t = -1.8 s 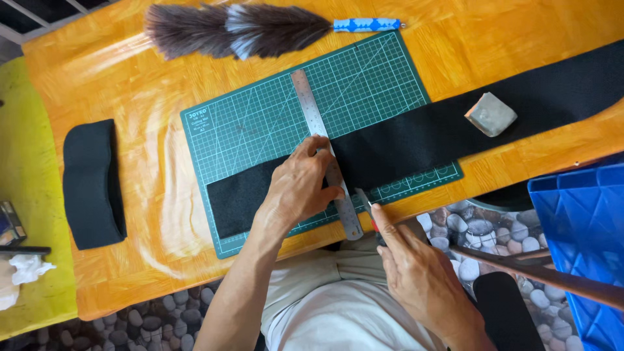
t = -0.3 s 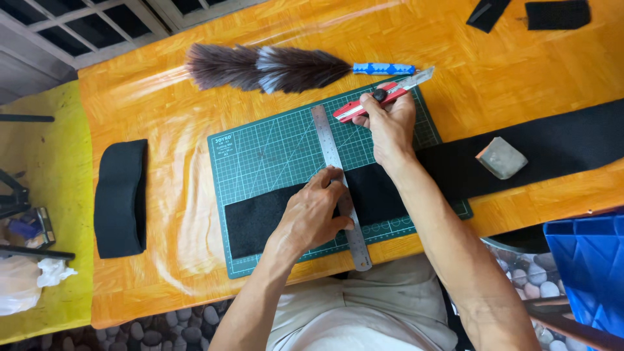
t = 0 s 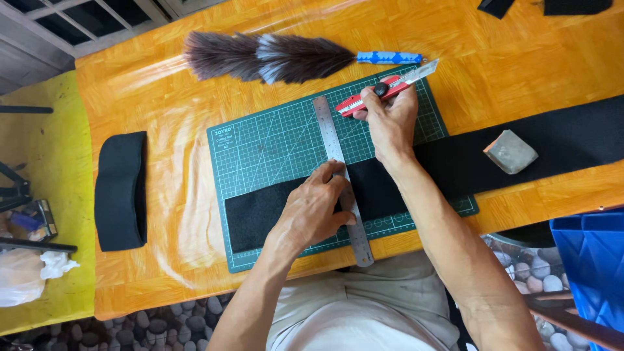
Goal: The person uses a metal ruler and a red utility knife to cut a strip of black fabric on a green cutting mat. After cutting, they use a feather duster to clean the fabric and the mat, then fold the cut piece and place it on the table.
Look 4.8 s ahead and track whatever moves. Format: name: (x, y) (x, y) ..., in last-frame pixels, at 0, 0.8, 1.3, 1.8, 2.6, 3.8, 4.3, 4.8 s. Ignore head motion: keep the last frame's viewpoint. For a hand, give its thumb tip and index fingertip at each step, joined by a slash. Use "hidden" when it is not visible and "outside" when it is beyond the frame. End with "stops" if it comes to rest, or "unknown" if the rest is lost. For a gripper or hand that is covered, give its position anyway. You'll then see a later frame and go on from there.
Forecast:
red utility knife: (384, 89) (391, 87) (386, 90) (382, 91) (380, 93) (384, 92) (417, 105) (362, 194)
right hand: (366, 88)/(383, 81) (372, 85)/(391, 77) (366, 91)/(384, 84) (363, 93)/(380, 86) (363, 94)/(378, 87) (366, 93)/(382, 86) (407, 122)/(438, 61) (360, 212)/(359, 171)

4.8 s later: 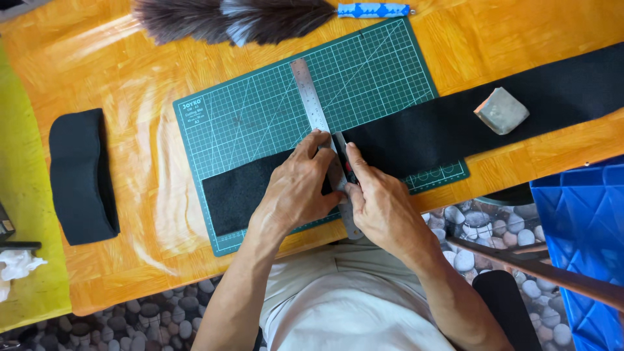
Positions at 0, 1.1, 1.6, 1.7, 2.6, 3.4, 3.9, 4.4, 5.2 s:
red utility knife: (349, 166) (352, 159) (345, 164) (346, 163) (347, 163) (347, 164) (347, 163) (365, 157) (356, 168)
left hand: (341, 202)/(329, 163) (340, 203)/(329, 161) (342, 207)/(326, 158) (342, 208)/(327, 156) (343, 204)/(328, 146) (340, 202)/(333, 160) (342, 201)/(336, 169) stops
right hand: (348, 185)/(345, 141) (345, 181)/(352, 165) (343, 183)/(348, 165) (342, 183)/(349, 164) (344, 185)/(351, 168) (344, 185)/(350, 167) (346, 184)/(351, 167) (347, 184)/(364, 154) (352, 186)/(352, 144)

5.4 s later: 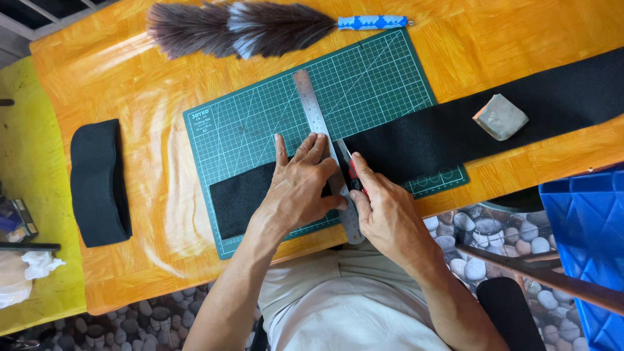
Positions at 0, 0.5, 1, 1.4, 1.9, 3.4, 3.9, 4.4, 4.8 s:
red utility knife: (354, 174) (347, 176) (344, 178) (348, 195) (358, 217) (354, 185) (351, 181) (343, 174) (343, 184)
right hand: (350, 191)/(350, 151) (345, 194)/(345, 152) (354, 211)/(344, 163) (361, 227)/(349, 182) (369, 254)/(362, 206) (356, 213)/(352, 168) (354, 208)/(348, 162) (347, 198)/(340, 153) (355, 214)/(342, 169)

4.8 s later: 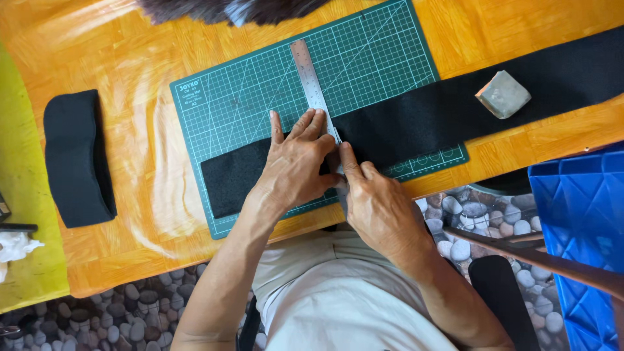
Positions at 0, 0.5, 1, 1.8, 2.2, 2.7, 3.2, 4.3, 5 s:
red utility knife: (342, 160) (351, 181) (355, 192) (362, 203) (384, 195) (372, 192) (372, 190) (342, 150) (344, 167)
right hand: (355, 190)/(342, 144) (364, 218)/(350, 170) (369, 235)/(357, 186) (371, 241)/(364, 197) (377, 219)/(389, 175) (348, 225)/(375, 169) (345, 228)/(374, 166) (348, 176)/(341, 129) (360, 204)/(345, 154)

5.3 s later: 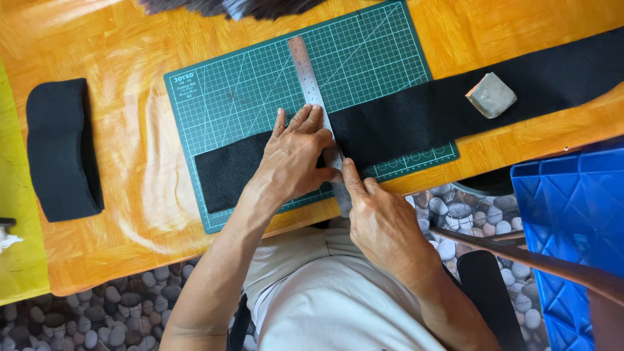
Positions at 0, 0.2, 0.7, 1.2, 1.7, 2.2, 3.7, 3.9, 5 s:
red utility knife: (345, 170) (347, 175) (351, 183) (354, 190) (357, 195) (382, 161) (366, 128) (377, 130) (377, 172)
left hand: (336, 178)/(330, 151) (339, 180)/(329, 156) (339, 181)/(329, 151) (335, 180)/(326, 149) (336, 181)/(326, 152) (339, 181)/(327, 149) (335, 175)/(326, 148) (335, 176)/(326, 147) (338, 179)/(326, 136)
right hand: (359, 209)/(346, 159) (361, 215)/(347, 164) (365, 223)/(349, 173) (368, 230)/(356, 181) (367, 237)/(359, 186) (358, 185)/(385, 139) (347, 156)/(369, 105) (367, 149)/(380, 102) (343, 200)/(387, 151)

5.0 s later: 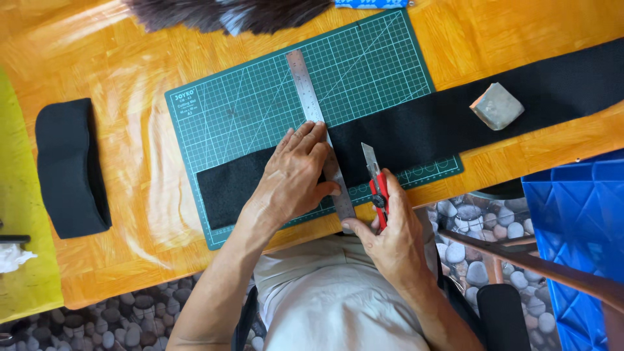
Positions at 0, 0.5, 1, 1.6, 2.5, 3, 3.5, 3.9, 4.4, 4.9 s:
red utility knife: (378, 189) (375, 186) (374, 186) (373, 185) (374, 185) (373, 185) (375, 185) (362, 168) (343, 158) (334, 159)
left hand: (339, 195)/(327, 151) (333, 193)/(322, 163) (333, 193)/(324, 163) (335, 193)/(327, 159) (334, 194)/(327, 158) (335, 195)/(327, 159) (336, 196)/(327, 159) (334, 195)/(326, 162) (333, 193)/(324, 154) (330, 190)/(324, 154)
right hand: (344, 217)/(387, 168) (342, 224)/(384, 169) (342, 225)/(383, 168) (343, 223)/(383, 167) (343, 225)/(382, 167) (344, 224)/(383, 168) (344, 223)/(384, 167) (363, 192)/(369, 146) (347, 182)/(344, 140) (344, 195)/(334, 147)

